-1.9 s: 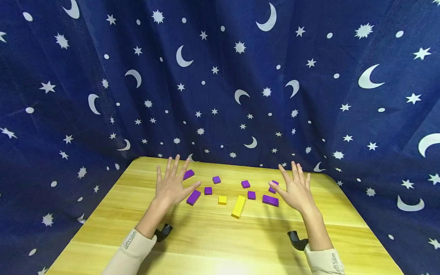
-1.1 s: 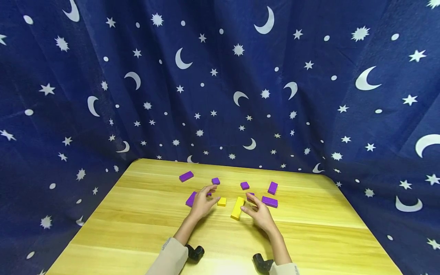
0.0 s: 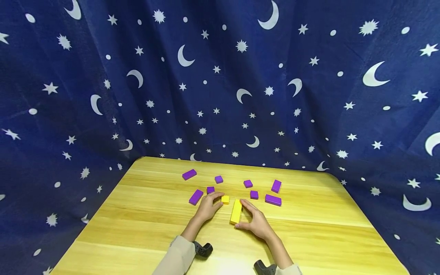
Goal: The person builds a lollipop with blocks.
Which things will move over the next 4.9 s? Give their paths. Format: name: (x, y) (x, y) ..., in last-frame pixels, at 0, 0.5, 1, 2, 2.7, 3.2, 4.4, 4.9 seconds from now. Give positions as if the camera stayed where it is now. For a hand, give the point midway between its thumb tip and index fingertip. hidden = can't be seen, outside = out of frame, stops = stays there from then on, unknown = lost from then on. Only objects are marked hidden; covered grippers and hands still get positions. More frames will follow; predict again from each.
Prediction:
long yellow block: (236, 212) (232, 223) stops
right hand: (242, 215) (239, 226) (239, 225) (237, 226) (237, 225) (238, 225) (237, 219) (236, 219)

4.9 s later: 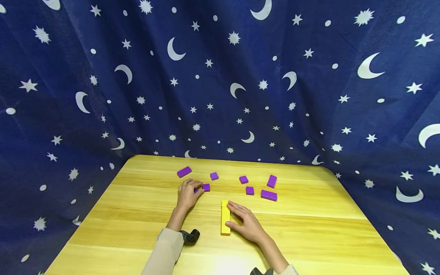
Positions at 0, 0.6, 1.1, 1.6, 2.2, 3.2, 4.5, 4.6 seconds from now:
purple rectangular block: (195, 192) (192, 195) (191, 194) (203, 198) (224, 196) stops
small purple square block: (206, 187) (206, 187) (206, 187) (206, 187) (206, 187) (206, 187) (219, 187) (219, 187)
left hand: (206, 188) (192, 197) (192, 201) (202, 201) (224, 197) (224, 196) (222, 187) (222, 187)

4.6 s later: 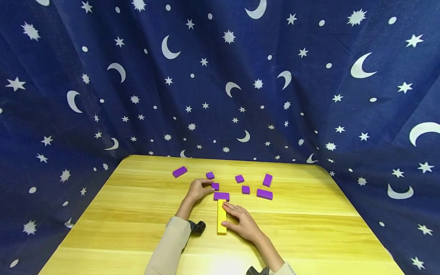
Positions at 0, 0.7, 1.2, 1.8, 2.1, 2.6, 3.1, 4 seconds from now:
small purple square block: (210, 175) (210, 175) (210, 175) (210, 175) (215, 177) (227, 187) stops
left hand: (218, 186) (221, 188) (220, 186) (212, 176) (218, 178) (230, 189) (231, 189) (220, 179)

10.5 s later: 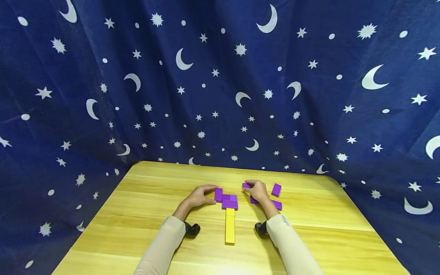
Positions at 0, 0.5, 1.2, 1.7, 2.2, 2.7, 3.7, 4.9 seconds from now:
small purple square block: (246, 186) (232, 187) (226, 190) stops
small purple square block: (254, 200) (254, 200) (254, 200) (254, 200) (254, 200) (254, 199) (235, 190) (234, 191)
right hand: (248, 187) (234, 189) (232, 190) (231, 191) (240, 188) (258, 198) (240, 191) (240, 191)

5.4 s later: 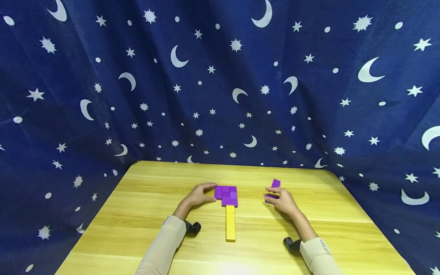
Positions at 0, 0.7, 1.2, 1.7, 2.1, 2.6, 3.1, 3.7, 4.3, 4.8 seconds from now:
purple rectangular block: (272, 198) (259, 195) (251, 196) (246, 194) (241, 194) stops
purple rectangular block: (276, 185) (276, 185) (276, 185) (276, 185) (276, 185) (276, 185) (276, 185) (275, 185) (268, 185) (247, 176)
right hand: (271, 195) (264, 196) (253, 195) (251, 196) (245, 196) (246, 194) unknown

